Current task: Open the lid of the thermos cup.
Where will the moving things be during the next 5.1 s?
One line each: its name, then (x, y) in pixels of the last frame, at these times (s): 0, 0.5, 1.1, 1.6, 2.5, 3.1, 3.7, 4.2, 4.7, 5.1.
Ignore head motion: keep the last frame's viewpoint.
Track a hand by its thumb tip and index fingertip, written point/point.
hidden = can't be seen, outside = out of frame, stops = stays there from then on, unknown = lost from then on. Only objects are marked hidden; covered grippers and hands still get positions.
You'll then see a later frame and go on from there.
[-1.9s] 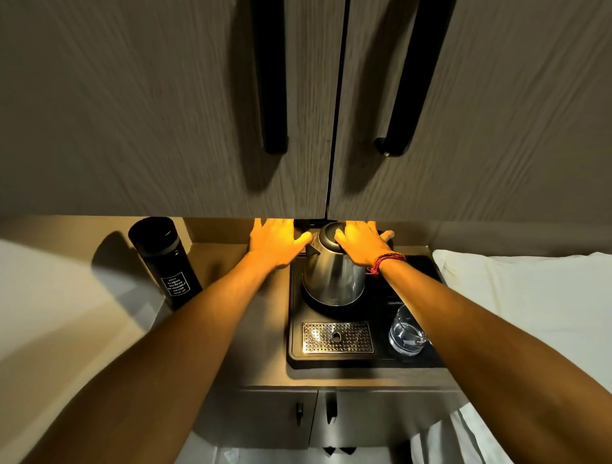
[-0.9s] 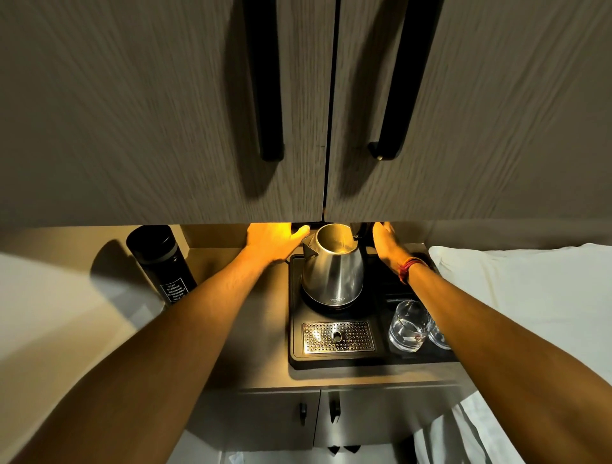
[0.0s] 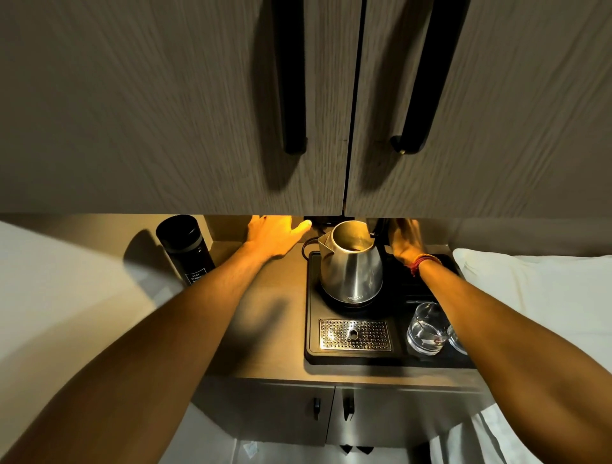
stainless steel electric kettle: (351, 266) (316, 265) (274, 263) (255, 280) stops
round black thermos lid: (179, 232) (179, 232) (179, 232) (181, 231) (186, 230) (182, 229) (182, 228) (181, 221) (208, 265) (207, 324)

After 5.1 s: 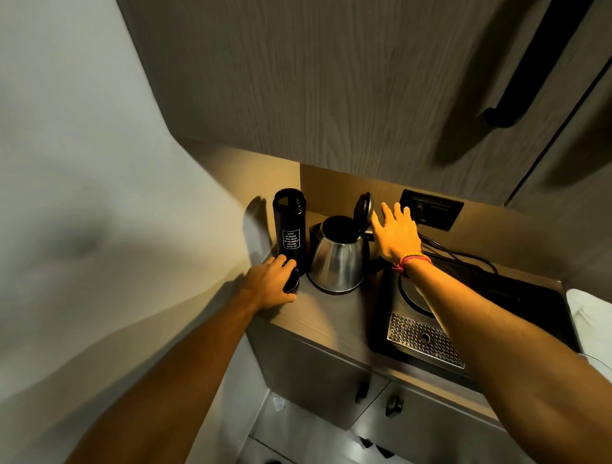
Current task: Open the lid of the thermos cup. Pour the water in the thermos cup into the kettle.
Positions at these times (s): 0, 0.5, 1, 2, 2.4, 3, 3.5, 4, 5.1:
black thermos cup with white label: (292, 235) (292, 235) (292, 234) (283, 237) (286, 252) (288, 255) (285, 255) (283, 253) (284, 247)
round black thermos lid: (288, 279) (288, 294) stops
left hand: (295, 295)/(292, 265) (302, 282)/(279, 263) (315, 229)/(288, 216) (306, 232)/(291, 213) (316, 248)/(299, 226) (320, 253)/(302, 228) (314, 256)/(299, 229) (311, 253)/(297, 225) (311, 251)/(299, 223)
right hand: (378, 239)/(377, 211) (377, 240)/(376, 210) (377, 241)/(375, 210) (372, 220)/(388, 208) (370, 219)/(390, 208) (371, 212)/(395, 210) stops

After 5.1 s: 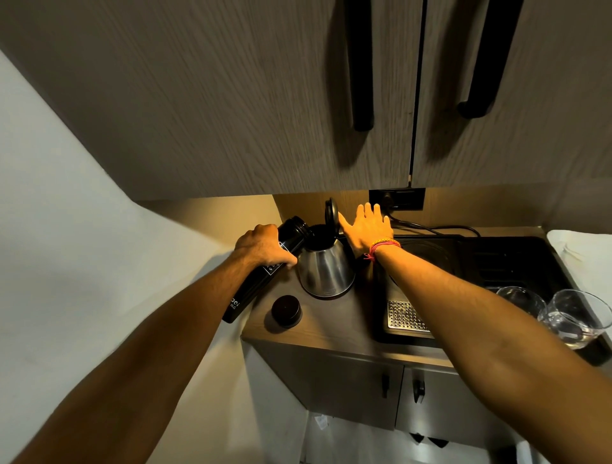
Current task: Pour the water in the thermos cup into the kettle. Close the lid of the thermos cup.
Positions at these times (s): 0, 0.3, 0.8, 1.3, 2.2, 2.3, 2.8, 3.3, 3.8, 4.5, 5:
black thermos cup with white label: (267, 270) (266, 269) (267, 268) (274, 264) (264, 248) (264, 252) (270, 260) stops
round black thermos lid: (286, 310) (286, 310) (286, 310) (286, 310) (286, 310) (286, 310) (286, 310) (287, 313) (303, 265) (256, 216) (254, 217)
left hand: (292, 266)/(276, 244) (291, 266)/(275, 243) (290, 265)/(276, 240) (302, 257)/(286, 235) (277, 239)/(258, 234) (277, 241)/(258, 237) (286, 247)/(263, 243) (302, 296)/(274, 292) (318, 272)/(295, 251) (269, 225)/(245, 207) (266, 223)/(256, 206)
right hand: (339, 216)/(364, 207) (338, 216)/(364, 207) (338, 215)/(364, 207) (338, 215)/(364, 208) (343, 219)/(362, 210) (344, 220)/(360, 210) (344, 218)/(358, 204) (353, 239)/(348, 212) (350, 237)/(348, 211) (341, 222)/(356, 212) (345, 225)/(354, 209)

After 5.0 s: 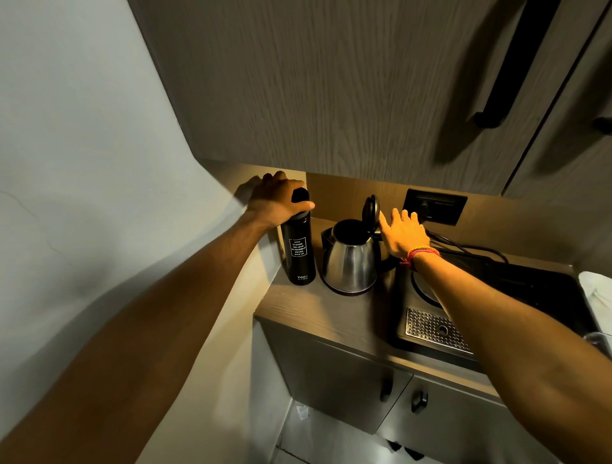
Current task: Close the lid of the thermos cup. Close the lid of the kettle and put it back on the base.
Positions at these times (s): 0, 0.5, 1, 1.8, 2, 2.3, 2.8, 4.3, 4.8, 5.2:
left hand: (308, 206)/(299, 187) (305, 207)/(300, 189) (307, 210)/(307, 188) (314, 210)/(304, 186) (328, 201)/(323, 178) (335, 222)/(347, 193) (342, 253)/(341, 215) (357, 267)/(319, 237) (364, 256)/(320, 233) (368, 256)/(322, 231)
right hand: (383, 224)/(393, 211) (383, 225)/(392, 210) (383, 226)/(391, 211) (383, 225)/(390, 210) (383, 236)/(385, 207) (361, 229)/(365, 215) (354, 232)/(361, 213) (373, 249)/(378, 254) (394, 251)/(397, 239) (391, 242)/(395, 229)

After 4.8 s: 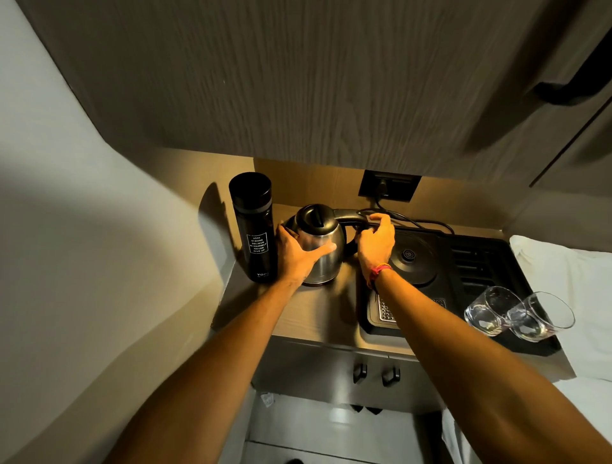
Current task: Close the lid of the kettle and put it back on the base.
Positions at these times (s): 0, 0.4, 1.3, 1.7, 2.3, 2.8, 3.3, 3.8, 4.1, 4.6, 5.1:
stainless steel electric kettle: (318, 245) (319, 244) (372, 228) (422, 236) stops
left hand: (334, 247)/(280, 224) (339, 246)/(283, 222) (395, 232)/(350, 200) (453, 239)/(406, 204) (458, 242)/(408, 211) (452, 243)/(407, 207) (450, 237)/(411, 187) (453, 236)/(423, 194) (456, 237)/(424, 195) (444, 243)/(432, 199) (433, 246)/(430, 200)
right hand: (364, 237)/(364, 224) (359, 228)/(361, 212) (422, 212)/(425, 195) (473, 224)/(479, 207) (477, 225)/(477, 209) (476, 230)/(481, 217) (454, 229)/(470, 194) (448, 228)/(455, 200) (450, 228)/(458, 197) (473, 238)/(493, 206) (463, 247)/(487, 206)

